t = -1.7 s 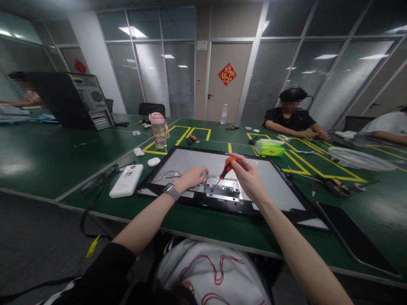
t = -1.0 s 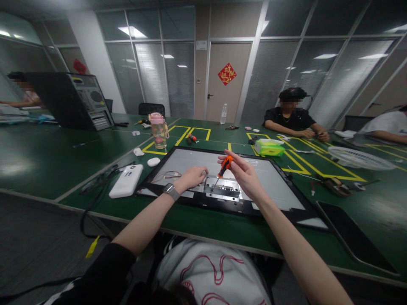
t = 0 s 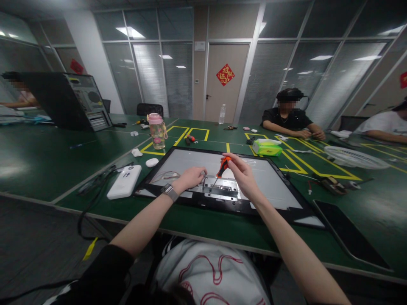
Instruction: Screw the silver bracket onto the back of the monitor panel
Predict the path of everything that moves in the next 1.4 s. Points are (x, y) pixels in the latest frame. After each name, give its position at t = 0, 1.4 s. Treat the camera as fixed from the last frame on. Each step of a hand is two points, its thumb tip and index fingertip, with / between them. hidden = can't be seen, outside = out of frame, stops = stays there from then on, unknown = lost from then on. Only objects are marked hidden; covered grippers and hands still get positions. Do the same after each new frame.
left hand: (202, 175)/(207, 175) (217, 158)/(222, 150)

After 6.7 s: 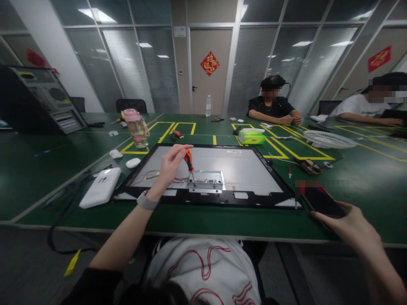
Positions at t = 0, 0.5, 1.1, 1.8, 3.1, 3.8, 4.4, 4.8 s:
orange and black screwdriver: (190, 166) (190, 166) (192, 165) (196, 165) (198, 166) stops
black smartphone: (324, 204) (322, 206) (316, 210) stops
left hand: (187, 151)/(191, 148) (196, 154)/(194, 151) (194, 150)/(197, 153) (193, 178)/(195, 171) (190, 187)/(196, 171) stops
right hand: (311, 205)/(329, 202) (273, 180)/(280, 166) (191, 160)/(190, 147) (199, 152)/(195, 149) (203, 156)/(196, 148) (203, 157)/(199, 149) (204, 157)/(198, 145) (201, 162)/(200, 144)

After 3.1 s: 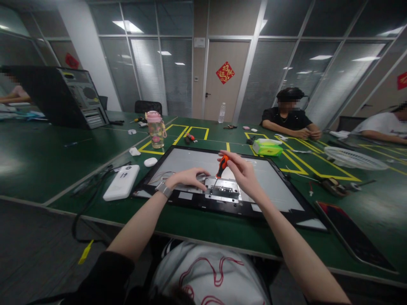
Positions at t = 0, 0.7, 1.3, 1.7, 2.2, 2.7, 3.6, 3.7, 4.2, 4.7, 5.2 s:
orange and black screwdriver: (220, 172) (222, 173) (220, 173) (221, 172) (245, 173) (243, 175) stops
left hand: (207, 192)/(211, 176) (207, 192)/(211, 176) (207, 192)/(211, 175) (207, 192)/(211, 176) (206, 191)/(210, 176) (206, 191)/(210, 176) (206, 191)/(210, 176) (207, 188)/(210, 176) (206, 170)/(209, 171) (203, 172)/(209, 173) (204, 174)/(210, 174)
right hand: (226, 162)/(219, 153) (225, 163)/(222, 155) (227, 164)/(221, 151) (223, 168)/(223, 150) (246, 163)/(249, 154) (243, 166)/(245, 156) (244, 165)/(242, 157) (245, 164)/(243, 159) (248, 164)/(243, 159) (246, 164)/(243, 158) (249, 163)/(242, 153)

